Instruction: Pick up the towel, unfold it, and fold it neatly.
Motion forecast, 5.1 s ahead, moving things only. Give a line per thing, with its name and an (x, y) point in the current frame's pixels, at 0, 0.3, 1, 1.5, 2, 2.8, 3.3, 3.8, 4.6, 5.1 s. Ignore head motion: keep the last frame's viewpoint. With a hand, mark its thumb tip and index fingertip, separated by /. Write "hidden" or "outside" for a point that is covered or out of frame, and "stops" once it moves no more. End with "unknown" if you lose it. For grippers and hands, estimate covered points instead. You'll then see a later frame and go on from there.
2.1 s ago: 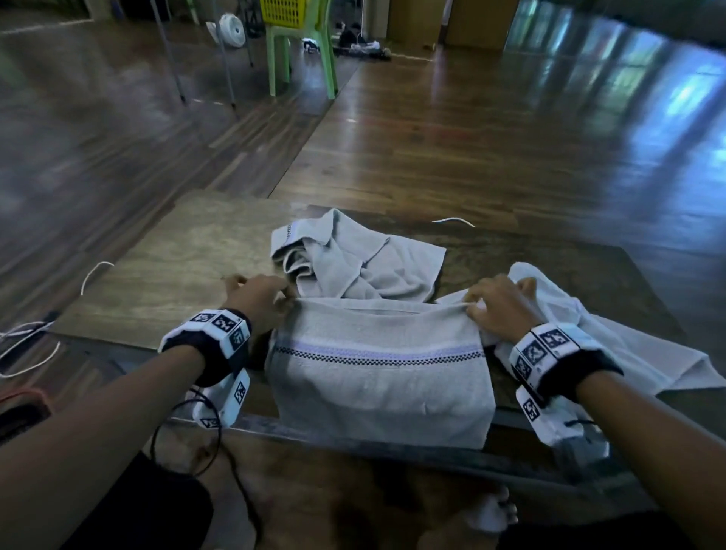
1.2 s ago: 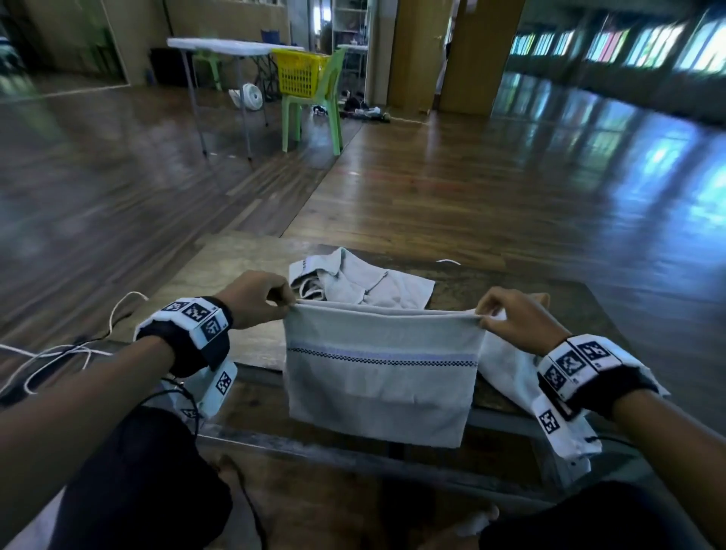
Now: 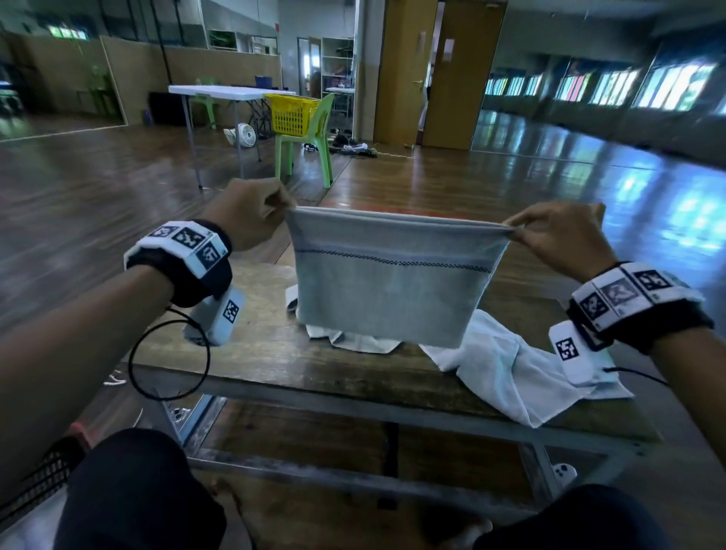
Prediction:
white towel with checkered stripe: (391, 276) (388, 335) (381, 373) (382, 367) (382, 368) (380, 279) (375, 343) (370, 356) (344, 362) (341, 342)
left hand: (283, 211)/(287, 209) (285, 307)/(286, 305) (302, 337)/(305, 336) (316, 327)/(317, 325) (320, 327)/(317, 327) (297, 271)/(298, 265) (297, 357)/(305, 349) (296, 365)/(302, 372) (307, 372)/(287, 374) (299, 316)/(294, 306)
right hand: (504, 226)/(505, 222) (490, 324)/(491, 326) (459, 349)/(457, 349) (449, 340)/(446, 344) (447, 342)/(445, 344) (467, 287)/(466, 281) (449, 372)/(442, 372) (432, 369)/(422, 382) (316, 323)/(311, 324) (347, 285)/(349, 284)

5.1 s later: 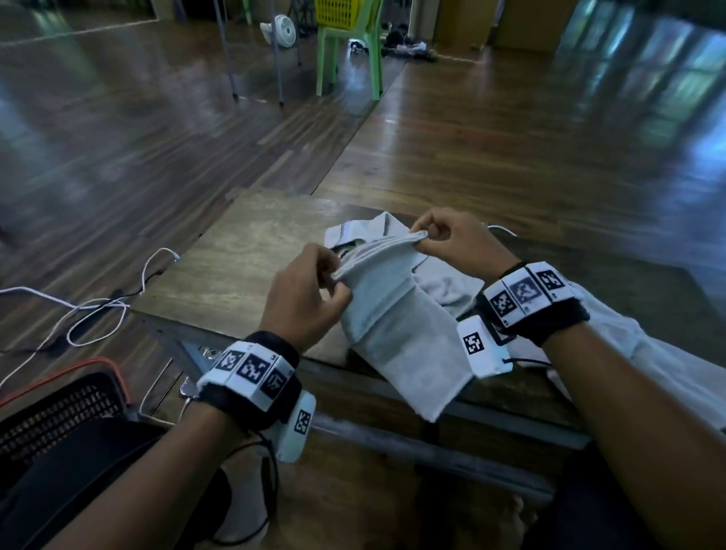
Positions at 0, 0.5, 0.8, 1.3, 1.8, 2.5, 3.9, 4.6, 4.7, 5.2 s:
white towel with checkered stripe: (397, 323) (427, 335) (427, 344) (444, 355) (469, 342) (466, 319) (443, 368) stops
left hand: (343, 284)/(336, 270) (427, 400)/(432, 379) (431, 424)/(436, 399) (448, 356)/(445, 345) (485, 318)/(483, 285) (451, 287)/(440, 274) (417, 306)/(414, 311) (438, 340)/(435, 320) (440, 351)/(432, 319) (430, 347)/(418, 311)
right hand: (411, 241)/(412, 239) (478, 318)/(484, 325) (483, 341)/(482, 338) (480, 350)/(495, 355) (511, 306)/(511, 293) (525, 313)/(518, 295) (484, 327)/(488, 324) (471, 335)/(474, 331) (465, 342)/(472, 327) (472, 353)/(487, 327)

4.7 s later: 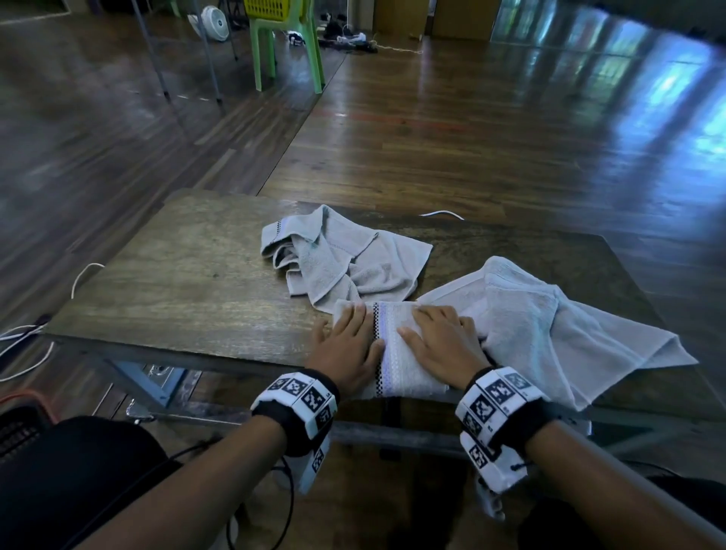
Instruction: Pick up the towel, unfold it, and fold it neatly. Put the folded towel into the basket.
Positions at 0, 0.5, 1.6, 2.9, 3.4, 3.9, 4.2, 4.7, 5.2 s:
white towel with checkered stripe: (391, 352) (390, 349) (389, 349) (227, 323) outside outside outside outside outside
left hand: (380, 336)/(371, 306) (370, 333)/(358, 299) (355, 332)/(346, 346) (99, 302)/(120, 278) outside outside outside outside outside
right hand: (403, 324)/(411, 309) (412, 334)/(426, 307) (419, 332)/(437, 346) (322, 261)/(309, 273) outside outside outside (6, 497)/(27, 495) (35, 466)/(30, 472)

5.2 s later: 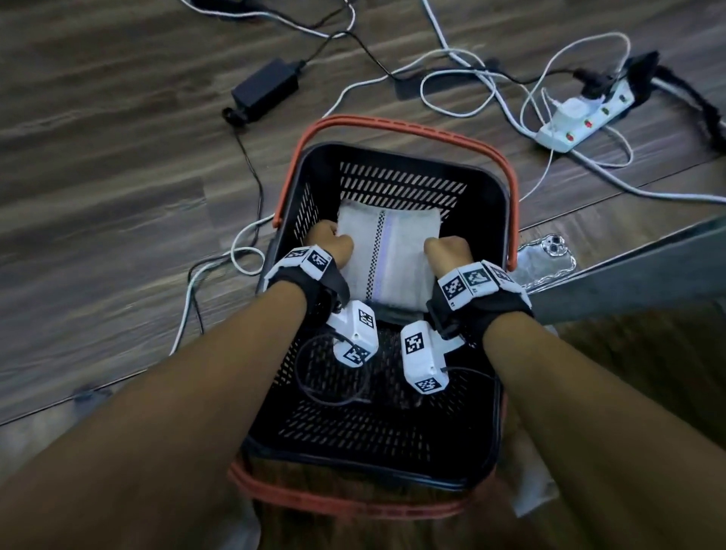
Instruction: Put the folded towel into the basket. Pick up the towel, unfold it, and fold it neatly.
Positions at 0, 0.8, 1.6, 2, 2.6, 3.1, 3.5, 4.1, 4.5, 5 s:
left hand: (342, 238)/(347, 234) (369, 251)/(361, 214) (375, 278)/(354, 279) unknown
right hand: (431, 249)/(432, 256) (403, 250)/(424, 219) (418, 273)/(437, 294) unknown

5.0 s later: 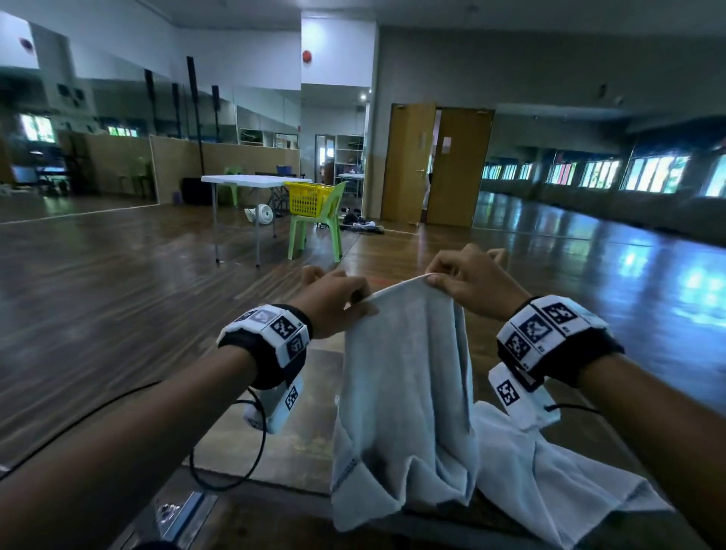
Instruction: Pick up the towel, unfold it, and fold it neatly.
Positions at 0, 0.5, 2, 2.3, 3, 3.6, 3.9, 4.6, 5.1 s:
white towel with checkered stripe: (406, 397) (396, 360) (404, 425) (393, 427) (407, 412) (404, 361) (416, 297) (398, 327) (393, 398)
left hand: (379, 303)/(367, 302) (327, 305)/(316, 305) (390, 337)/(379, 341) (387, 329)/(380, 335) (339, 369)/(337, 368) (294, 265)/(296, 270) (268, 115)/(263, 120) (304, 144)/(298, 151) (311, 251)/(311, 253)
right hand: (425, 279)/(427, 287) (491, 266)/(493, 273) (399, 311)/(407, 312) (409, 323)/(408, 316) (465, 281)/(466, 284) (542, 241)/(552, 237) (622, 113)/(643, 106) (537, 172)/(537, 169) (498, 259)/(495, 260)

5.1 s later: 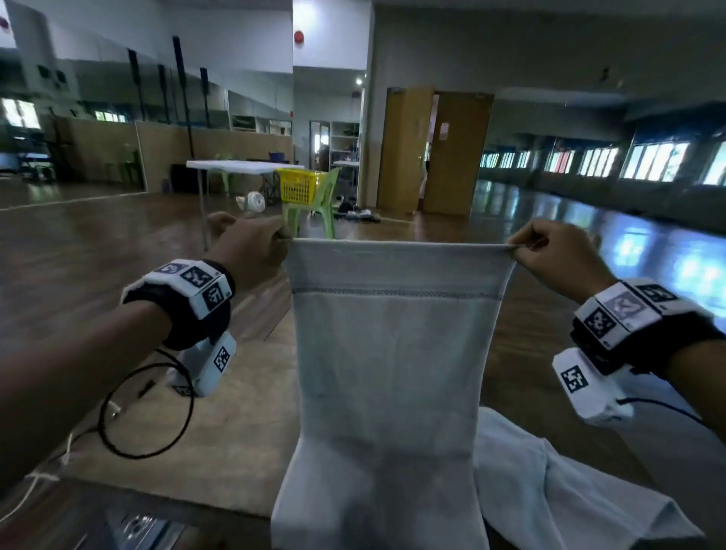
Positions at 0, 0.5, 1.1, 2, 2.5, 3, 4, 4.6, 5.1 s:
white towel with checkered stripe: (386, 403) (379, 479) (372, 442) (371, 444) (372, 444) (372, 439) (379, 459) (376, 476) (374, 479)
left hand: (283, 237)/(283, 240) (283, 490)/(287, 493) (283, 439)/(285, 449) (280, 478)/(286, 473) (275, 493)/(281, 484) (267, 489)/(275, 477) (263, 338)/(264, 331) (276, 465)/(282, 461) (260, 524)/(261, 518)
right hand: (514, 247)/(510, 248) (469, 531)/(460, 538) (439, 452)/(435, 459) (468, 505)/(461, 500) (468, 515)/(459, 504) (468, 498)/(461, 490) (515, 362)/(506, 355) (479, 475)/(473, 475) (484, 535)/(475, 521)

